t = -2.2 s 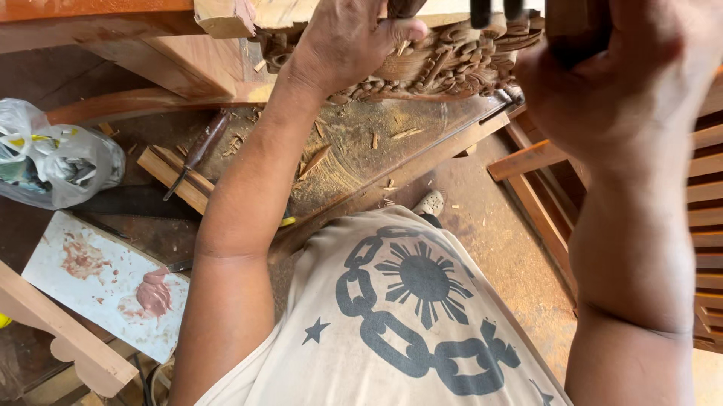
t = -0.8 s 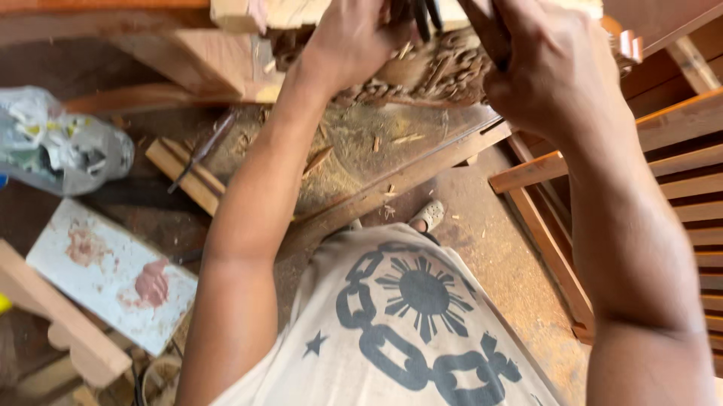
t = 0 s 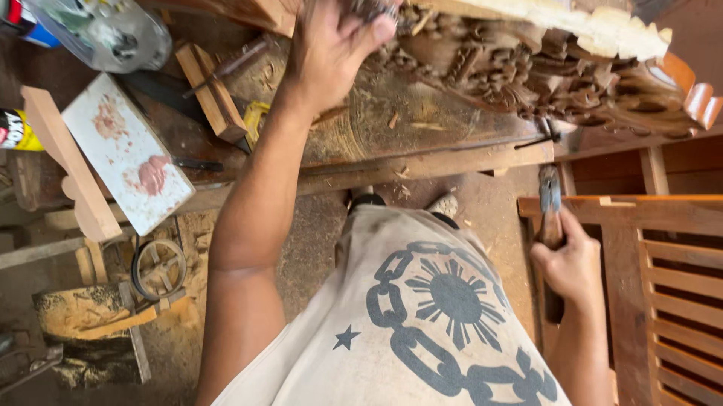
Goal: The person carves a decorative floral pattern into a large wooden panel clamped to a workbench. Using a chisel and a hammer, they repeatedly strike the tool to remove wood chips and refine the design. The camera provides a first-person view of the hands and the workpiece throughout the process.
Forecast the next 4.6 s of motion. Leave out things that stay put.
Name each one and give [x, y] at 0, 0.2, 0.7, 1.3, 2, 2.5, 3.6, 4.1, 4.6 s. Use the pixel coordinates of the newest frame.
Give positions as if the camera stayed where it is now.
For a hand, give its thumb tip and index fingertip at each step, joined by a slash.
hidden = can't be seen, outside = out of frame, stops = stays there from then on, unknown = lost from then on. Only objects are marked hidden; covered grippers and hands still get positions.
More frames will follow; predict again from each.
claw hammer with wooden handle: [551, 226] [583, 194] [653, 26] outside [591, 16] [648, 5] outside outside outside
carving chisel with worn wooden handle: [371, 9] outside outside outside [374, 58] outside outside outside outside
right hand: [538, 244]/[553, 204] [560, 216]/[575, 178] [601, 70]/outside outside [616, 39]/outside [633, 55]/outside outside [596, 25]/[586, 7] [565, 40]/[563, 12]

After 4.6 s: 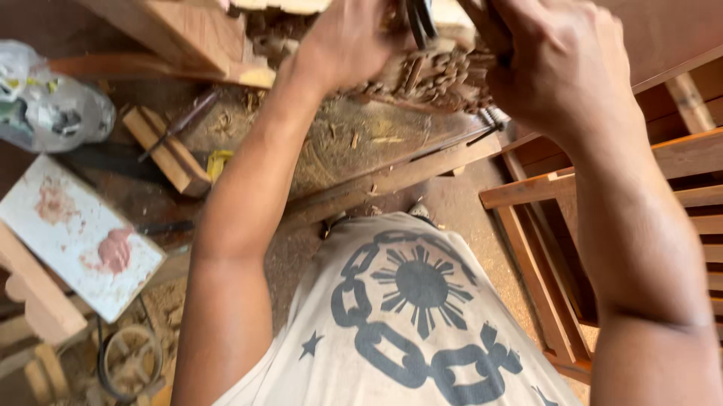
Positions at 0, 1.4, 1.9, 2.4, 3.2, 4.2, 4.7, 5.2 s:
claw hammer with wooden handle: [483, 23] [492, 37] [544, 29] [552, 33] [559, 106] hidden hidden hidden
carving chisel with worn wooden handle: [398, 20] hidden hidden [387, 43] [386, 110] [429, 184] [360, 235] [382, 176]
right hand: [522, 56]/[518, 35] [531, 44]/[517, 17] [550, 42]/[532, 48] [564, 60]/[562, 72] [584, 42]/[578, 54] unknown

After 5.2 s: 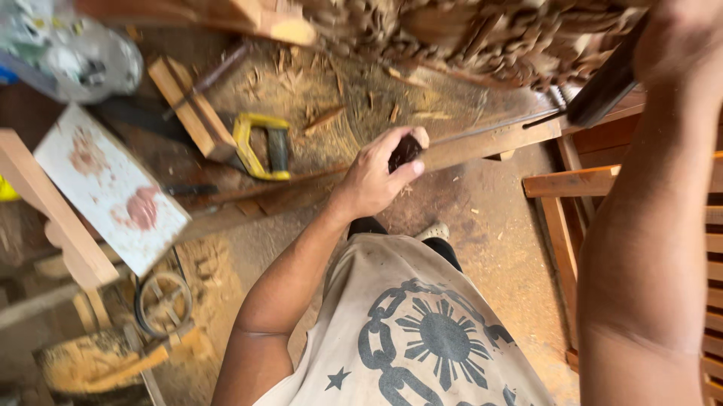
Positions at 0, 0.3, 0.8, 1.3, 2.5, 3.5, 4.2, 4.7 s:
claw hammer with wooden handle: hidden [616, 94] [650, 174] [610, 197] outside [720, 215] outside outside
carving chisel with worn wooden handle: [406, 150] [417, 134] [596, 74] hidden [722, 56] hidden [659, 56] hidden
left hand: [418, 163]/[416, 129] [436, 159]/[425, 122] [595, 124]/[623, 33] outside [705, 74]/[682, 39] unknown

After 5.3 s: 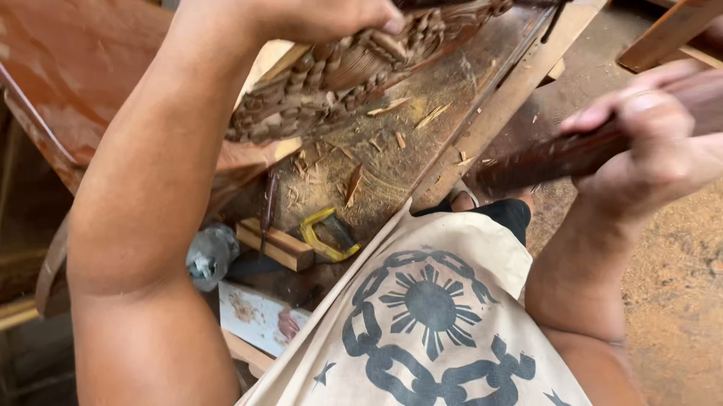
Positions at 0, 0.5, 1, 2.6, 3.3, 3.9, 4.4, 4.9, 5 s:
claw hammer with wooden handle: [633, 133] [602, 107] [576, 115] hidden hidden [556, 218] [512, 230] [461, 198] [470, 208]
carving chisel with worn wooden handle: hidden [451, 8] [345, 45] [270, 86] [263, 97] [330, 174] [353, 128] [351, 135] [343, 135]
left hand: [398, 25]/[387, 29] [416, 28]/[410, 29] [338, 67]/[338, 22] [295, 77]/[285, 85] [283, 91]/[275, 86] [336, 182]/[320, 155] [403, 116]/[385, 115] [384, 130]/[378, 123] [379, 127]/[372, 120]
right hand: [547, 109]/[583, 65] [518, 120]/[549, 79] [537, 121]/[570, 85] unknown

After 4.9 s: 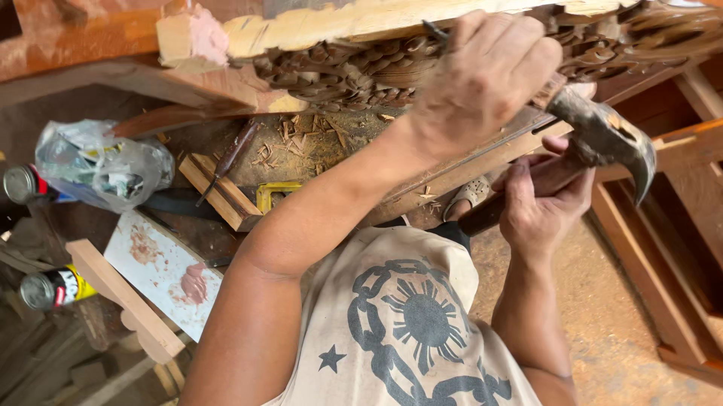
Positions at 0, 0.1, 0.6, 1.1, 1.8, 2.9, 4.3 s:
claw hammer with wooden handle: [559, 171] [582, 180] [651, 206] [559, 170] [540, 169] [594, 201] [528, 172]
carving chisel with worn wooden handle: [491, 62] [480, 59] [484, 60] [492, 66] [468, 60] [490, 77] [455, 71]
left hand: [543, 64]/[548, 51] [536, 60]/[541, 47] [540, 59]/[532, 60] [551, 65]/[546, 59] [514, 77]/[511, 65] [535, 103]/[563, 65] [490, 65]/[515, 29]
right hand: [539, 168]/[574, 153] [555, 167]/[594, 147] [627, 182]/[664, 164] [553, 173]/[589, 150] [520, 179]/[556, 147] [567, 194]/[591, 175] [525, 173]/[563, 138]

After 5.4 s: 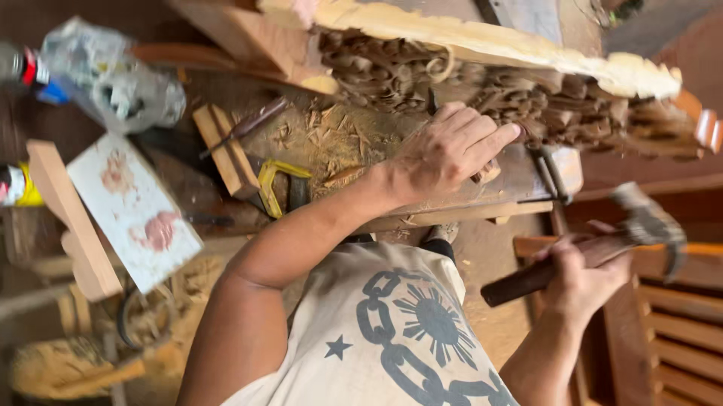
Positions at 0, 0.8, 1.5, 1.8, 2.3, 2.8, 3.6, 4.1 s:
claw hammer with wooden handle: [593, 250] [520, 212] [471, 187] [478, 191] [511, 187] [510, 192] [519, 184] [505, 181]
carving chisel with worn wooden handle: [461, 141] [388, 53] [373, 31] [347, 45] [372, 67] [354, 31] [385, 49] [375, 170]
left hand: [495, 146]/[510, 127] [391, 48]/[382, 24] [393, 13]/[390, 29] [361, 25]/[363, 39] [379, 47]/[371, 58] [374, 13]/[358, 9] [390, 43]/[367, 12] [363, 140]/[353, 137]

